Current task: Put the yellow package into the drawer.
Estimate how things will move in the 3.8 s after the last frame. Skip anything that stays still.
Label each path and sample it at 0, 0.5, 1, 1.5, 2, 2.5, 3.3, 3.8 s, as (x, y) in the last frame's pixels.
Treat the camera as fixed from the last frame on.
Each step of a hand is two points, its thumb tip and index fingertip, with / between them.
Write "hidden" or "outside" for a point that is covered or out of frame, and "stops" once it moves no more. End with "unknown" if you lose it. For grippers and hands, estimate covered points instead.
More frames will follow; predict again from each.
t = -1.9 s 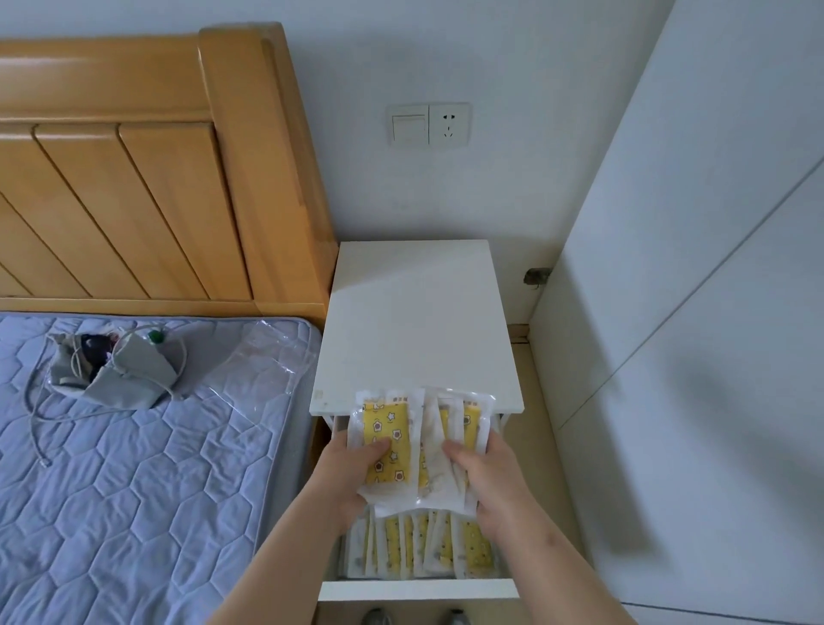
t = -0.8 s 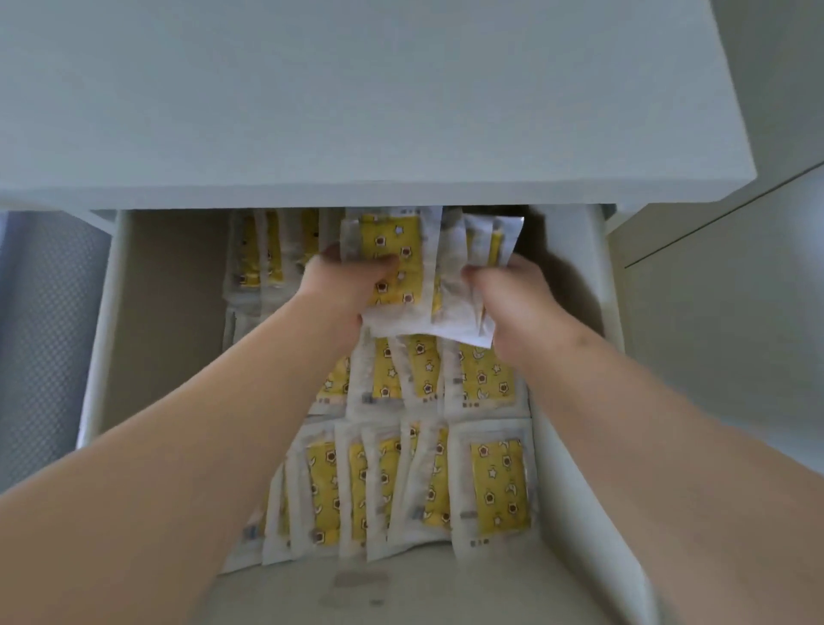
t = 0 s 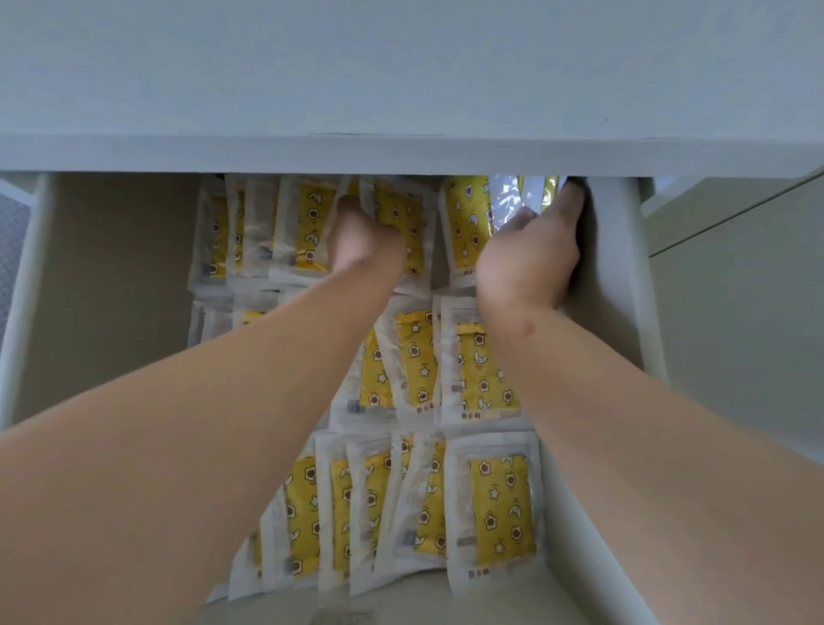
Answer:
stack of yellow packets: (457, 229) (446, 232) (443, 231) (455, 238) (445, 236) (428, 232) (421, 228) (420, 236)
left hand: (377, 231)/(356, 196) (423, 258)/(416, 202) (411, 265)/(416, 206) (394, 266)/(415, 199) (381, 262)/(393, 179) (378, 253)/(370, 183) (360, 205)/(341, 156) (345, 216)/(334, 170)
right hand: (533, 211)/(546, 180) (477, 227)/(487, 218) (519, 177)/(521, 158) (517, 205)/(503, 193) (509, 203)/(525, 153) (403, 260)/(398, 201) (379, 235)/(403, 178) (373, 228)/(405, 174)

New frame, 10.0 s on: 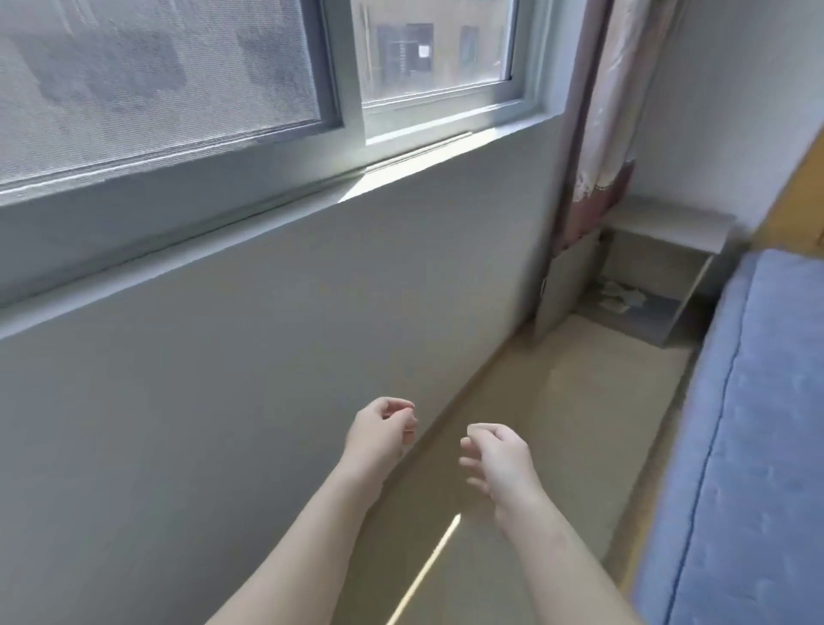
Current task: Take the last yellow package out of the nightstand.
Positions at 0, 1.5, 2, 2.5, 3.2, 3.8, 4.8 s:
left hand: (402, 418)/(412, 413) (643, 187)/(650, 184) (673, 190)/(678, 189) (655, 240)/(660, 238) (627, 301)/(627, 302) (621, 303)/(617, 295) (616, 314)/(609, 302)
right hand: (466, 436)/(459, 436) (683, 196)/(681, 192) (703, 199)/(699, 197) (680, 248)/(677, 247) (650, 312)/(648, 311) (635, 305)/(635, 308) (614, 295)/(621, 294)

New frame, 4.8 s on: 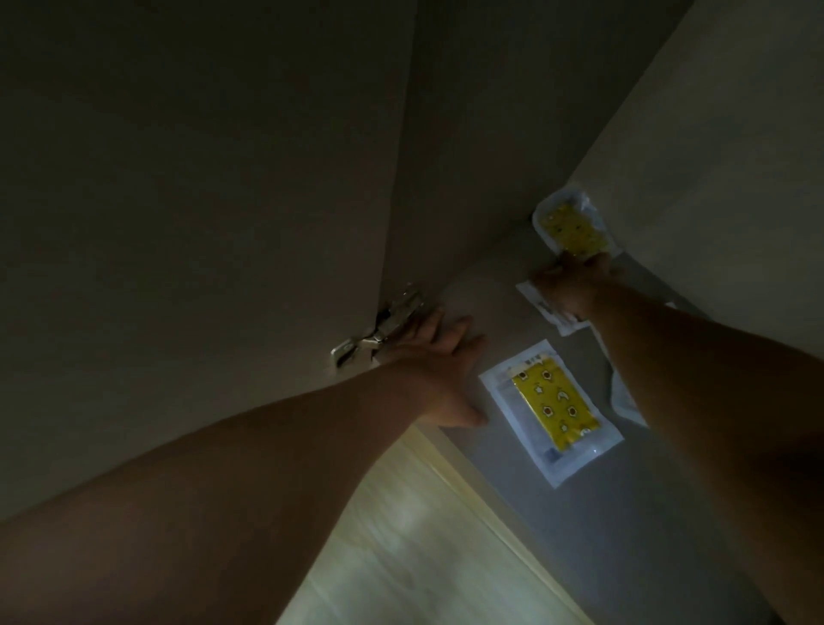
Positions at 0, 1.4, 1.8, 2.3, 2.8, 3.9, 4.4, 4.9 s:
yellow packet in clear wrapper: (551, 410) (574, 517) (565, 507) (518, 407) (513, 408) (515, 394) (532, 396) (471, 411)
yellow packet in clear wrapper: (574, 228) (502, 387) (501, 395) (486, 369) (476, 376) (476, 421) (460, 477) (502, 297)
yellow packet in clear wrapper: (560, 303) (634, 467) (681, 513) (695, 490) (540, 449) (532, 434) (526, 448) (528, 384)
pair of yellow packets with white backs: (631, 387) (631, 387) (631, 387) (631, 387) (631, 387) (626, 392) (616, 441) (521, 486)
left hand: (483, 410)/(485, 322) (588, 571)/(534, 408) (481, 528)/(543, 487) (480, 425)/(516, 392) (544, 454)/(550, 398) (532, 421)/(508, 335) (517, 433)/(509, 424) (517, 357)/(526, 361)
right hand: (527, 269)/(560, 262) (627, 503)/(629, 471) (665, 503)/(681, 502) (695, 485)/(714, 476) (623, 422)/(647, 385) (592, 403)/(627, 360) (626, 479)/(605, 469) (587, 412)/(576, 419)

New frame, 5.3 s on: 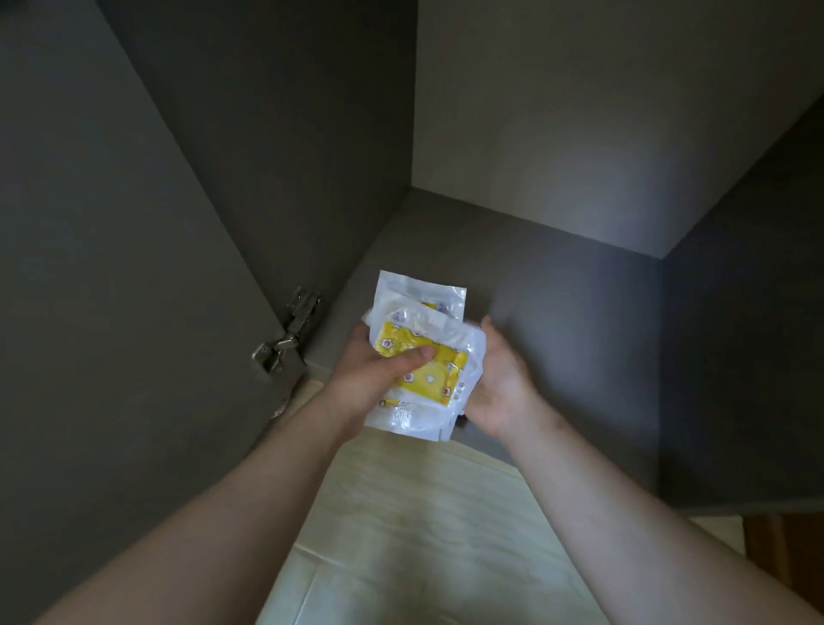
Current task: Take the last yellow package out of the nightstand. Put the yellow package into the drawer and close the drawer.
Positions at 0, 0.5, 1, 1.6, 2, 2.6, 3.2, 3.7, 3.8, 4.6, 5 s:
yellow packet in clear wrapper: (422, 358) (415, 360) (404, 365) hidden hidden hidden hidden hidden hidden hidden hidden
pair of yellow packets with white backs: (415, 410) (410, 422) (395, 491) hidden hidden hidden hidden hidden hidden hidden hidden
left hand: (438, 350)/(408, 324) (370, 299)/(384, 311) (325, 270)/(343, 287) unknown
right hand: (480, 313)/(429, 322) (406, 334)/(415, 323) (403, 307)/(418, 314) unknown

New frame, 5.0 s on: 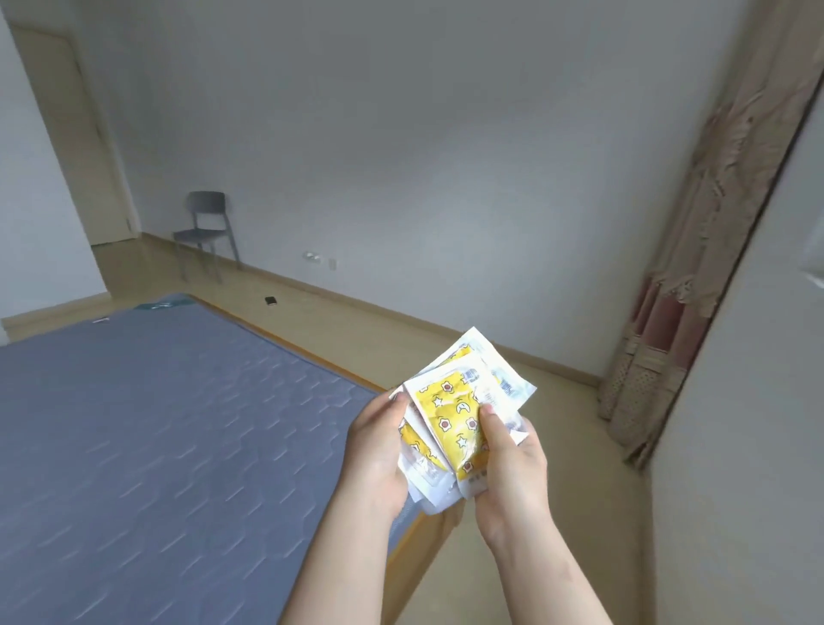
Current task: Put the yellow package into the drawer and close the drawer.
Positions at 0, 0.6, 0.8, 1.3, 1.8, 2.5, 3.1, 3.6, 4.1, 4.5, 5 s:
yellow packet in clear wrapper: (458, 415) (538, 299) (558, 287) (532, 256) (458, 223) (372, 207) (290, 199) (244, 191) (188, 189) (135, 188) (72, 197)
left hand: (405, 396)/(423, 393) (502, 282)/(510, 283) (532, 275)/(531, 279) (523, 252)/(519, 256) (452, 216)/(448, 222) (367, 207)/(364, 209) (285, 195)/(282, 196) (241, 191)/(241, 191) (181, 187)/(182, 186) (126, 186)/(129, 191) (70, 196)/(67, 197)
right hand: (478, 401)/(477, 401) (554, 295)/(559, 297) (571, 280)/(574, 281) (536, 253)/(543, 249) (461, 223)/(460, 222) (377, 200)/(370, 207) (292, 197)/(290, 197) (253, 193)/(249, 186) (195, 185)/(193, 182) (144, 184)/(139, 179) (70, 190)/(64, 189)

